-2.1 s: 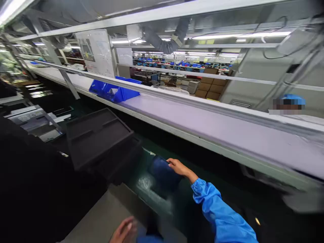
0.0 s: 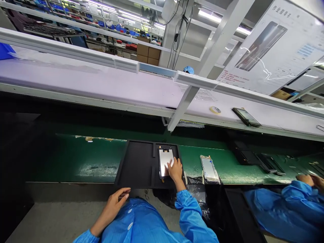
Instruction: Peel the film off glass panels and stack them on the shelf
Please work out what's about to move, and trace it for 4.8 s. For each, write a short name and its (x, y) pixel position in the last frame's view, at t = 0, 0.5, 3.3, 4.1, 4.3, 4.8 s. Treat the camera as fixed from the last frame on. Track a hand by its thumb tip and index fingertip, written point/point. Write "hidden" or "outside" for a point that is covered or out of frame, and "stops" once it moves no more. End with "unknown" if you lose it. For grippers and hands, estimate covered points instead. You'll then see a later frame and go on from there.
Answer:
black glossy LCD panel: hidden hidden (86, 132) (105, 168) (117, 168) (141, 168)
left hand: (129, 193)/(131, 189) (99, 206)/(105, 199) (42, 188)/(51, 188) (67, 221)/(80, 212) (85, 199)/(95, 192) (127, 177)/(130, 170)
right hand: (169, 164)/(174, 158) (161, 166)/(169, 159) (89, 137)/(92, 138) (112, 184)/(112, 178) (126, 185)/(124, 178) (152, 182)/(147, 178)

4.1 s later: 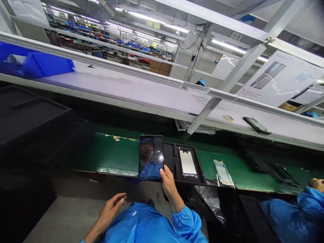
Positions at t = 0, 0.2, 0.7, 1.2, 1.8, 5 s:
black glossy LCD panel: (151, 158) (162, 159) (180, 161) (171, 160) (171, 158) (183, 167)
left hand: (124, 198)/(127, 195) (139, 180)/(141, 178) (169, 166)/(165, 163) (165, 161)/(161, 160) (166, 158)/(162, 157) (223, 218)/(215, 215)
right hand: (160, 169)/(156, 166) (171, 171)/(166, 167) (187, 172)/(180, 170) (180, 176)/(175, 175) (183, 176)/(178, 175) (229, 204)/(224, 198)

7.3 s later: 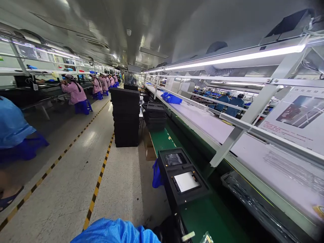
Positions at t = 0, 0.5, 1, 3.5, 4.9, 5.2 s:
gold-framed glass panel: hidden hidden outside (169, 227) outside outside

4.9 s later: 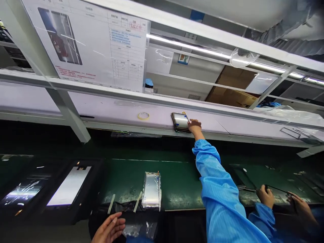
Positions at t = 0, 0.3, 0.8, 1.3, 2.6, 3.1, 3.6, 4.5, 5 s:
gold-framed glass panel: (152, 190) (152, 190) (152, 190) hidden (151, 185) (149, 186) (139, 193) (108, 217) outside
clear protective film: hidden hidden hidden hidden hidden hidden hidden (105, 219) (122, 196)
right hand: (188, 121)/(188, 120) (162, 170)/(159, 164) (151, 199)/(146, 192) unknown

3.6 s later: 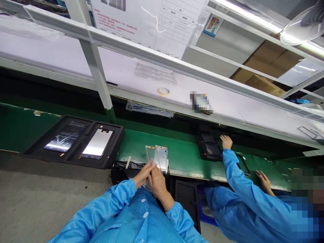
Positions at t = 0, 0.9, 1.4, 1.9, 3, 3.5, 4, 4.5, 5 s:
gold-framed glass panel: (156, 159) (134, 170) (124, 186) (122, 185) (92, 164) (110, 189) (129, 175) (167, 154) (183, 131)
clear protective film: hidden (133, 170) (148, 157) (142, 187) hidden (154, 177) (150, 183) hidden hidden
left hand: (155, 164)/(155, 161) (126, 170)/(133, 165) (113, 200)/(125, 181) (114, 191)/(123, 184) (94, 170)/(96, 171) (108, 190)/(109, 195) (128, 174)/(129, 177) (151, 168)/(154, 166) (144, 172)/(146, 172)
right hand: (150, 174)/(150, 165) (127, 193)/(128, 192) (165, 156)/(167, 158) (147, 166)/(146, 167) unknown

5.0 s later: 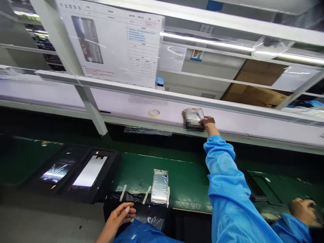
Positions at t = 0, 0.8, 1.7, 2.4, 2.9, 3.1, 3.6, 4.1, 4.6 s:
gold-framed glass panel: (175, 151) (192, 119) stops
gold-framed glass panel: (160, 187) (159, 183) (157, 180) (154, 187) (156, 189) (157, 189) (157, 187) (158, 186) (154, 188)
left hand: (129, 205)/(134, 205) (124, 211)/(128, 211) (122, 213)/(124, 213) (146, 191)/(147, 186) (147, 195)/(146, 187) (148, 195)/(146, 188) (149, 192)/(148, 188) (149, 189)/(149, 192) (145, 179)/(148, 184)

